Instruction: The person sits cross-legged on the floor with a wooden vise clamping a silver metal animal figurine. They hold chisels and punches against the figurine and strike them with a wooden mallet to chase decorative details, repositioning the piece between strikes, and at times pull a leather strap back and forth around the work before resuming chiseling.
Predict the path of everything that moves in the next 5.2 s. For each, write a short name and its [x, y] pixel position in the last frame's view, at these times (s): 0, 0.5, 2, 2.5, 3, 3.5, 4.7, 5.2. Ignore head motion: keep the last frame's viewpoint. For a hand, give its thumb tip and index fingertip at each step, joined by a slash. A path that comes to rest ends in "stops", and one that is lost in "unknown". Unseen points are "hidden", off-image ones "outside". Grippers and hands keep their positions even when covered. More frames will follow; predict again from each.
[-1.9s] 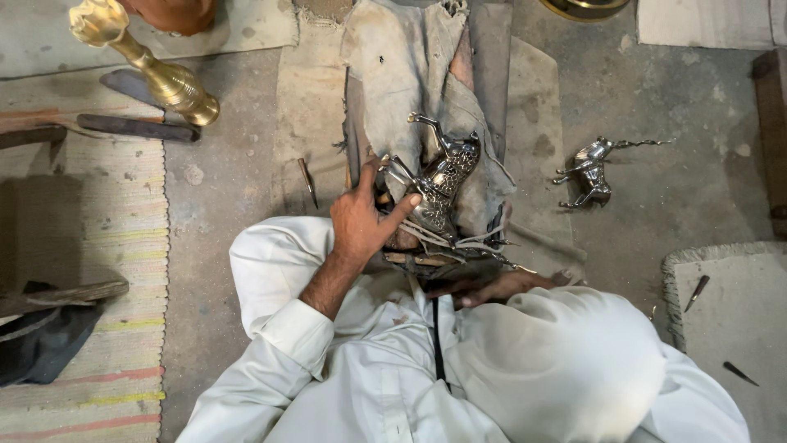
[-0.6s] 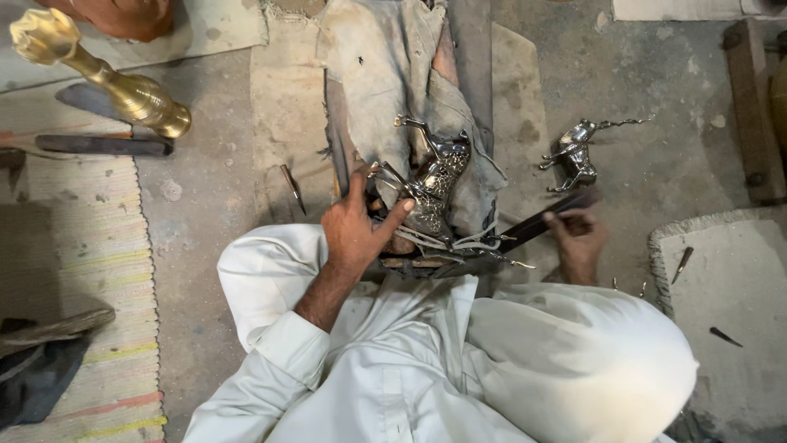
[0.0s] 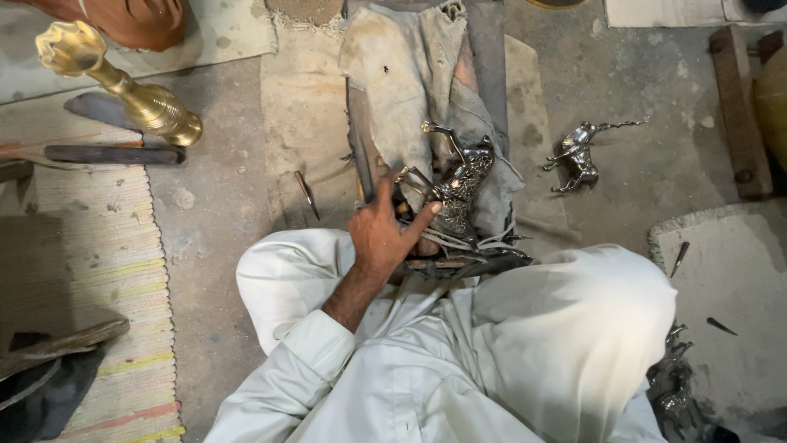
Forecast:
engraved silver antelope figurine: [461, 185] [459, 188] [434, 188] [428, 170] [420, 178] [396, 199] [426, 169] [426, 181]
thin grey strap: [457, 244] [457, 244] [434, 240] [456, 217] [442, 235] [409, 257] [437, 212] [433, 228]
left hand: [438, 206]/[396, 167] [436, 208]/[397, 173] [407, 243]/[374, 196] [415, 215]/[415, 201] [430, 240]/[391, 218] [371, 259]/[355, 225] [419, 199]/[396, 175] [411, 213]/[385, 180]
right hand: [548, 257]/[552, 248] [576, 278]/[573, 276] [483, 270]/[494, 243] [511, 205]/[512, 206] [488, 220]/[491, 202] [461, 263]/[471, 228] [508, 194]/[509, 189] [493, 225]/[496, 214]

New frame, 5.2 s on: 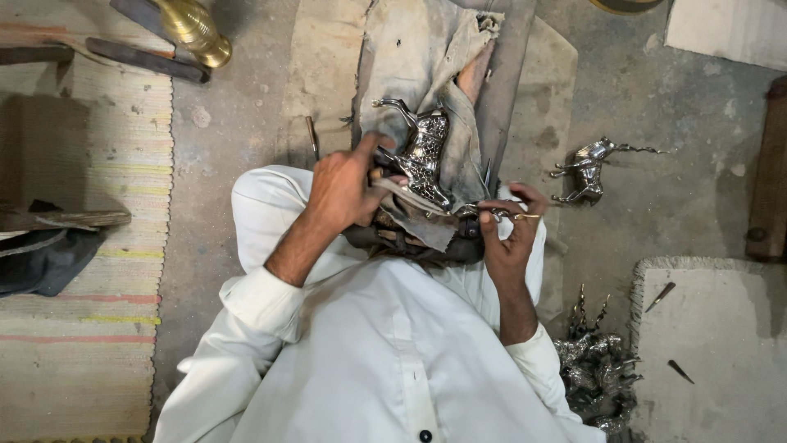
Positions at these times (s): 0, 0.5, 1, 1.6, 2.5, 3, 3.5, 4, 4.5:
thin grey strap: [412, 198] [390, 202] [385, 165] [403, 173] [414, 178] stops
left hand: [402, 182]/[386, 145] [336, 202]/[337, 207] [339, 129]/[335, 140] [337, 133]/[329, 125] [375, 125]/[375, 126] stops
right hand: [480, 215]/[486, 205] [467, 216]/[526, 175] [486, 206]/[495, 186] [484, 210]/[501, 192] [500, 189]/[496, 175] [503, 198]/[504, 188] [473, 171]/[464, 166] [486, 157]/[478, 160] [500, 196]/[501, 174]

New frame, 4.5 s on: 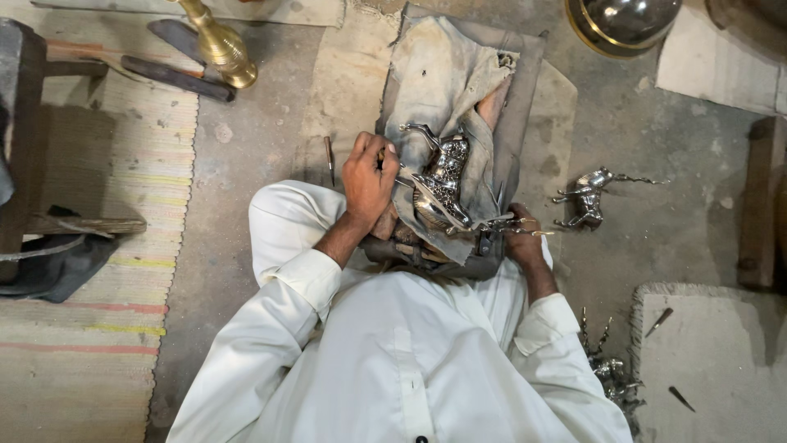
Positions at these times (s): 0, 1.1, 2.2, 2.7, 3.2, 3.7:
thin grey strap: [428, 196] [442, 218] [412, 205] [414, 209] stops
left hand: [390, 148]/[389, 147] [430, 223]/[439, 203] [422, 243]/[433, 232] [417, 252]/[434, 240] [418, 263]/[425, 248] [415, 262]/[437, 239]
right hand: [503, 220]/[504, 199] [558, 286]/[553, 281] [471, 224]/[500, 220] [474, 225]/[505, 220] [478, 224]/[507, 216] [456, 239]/[502, 214]

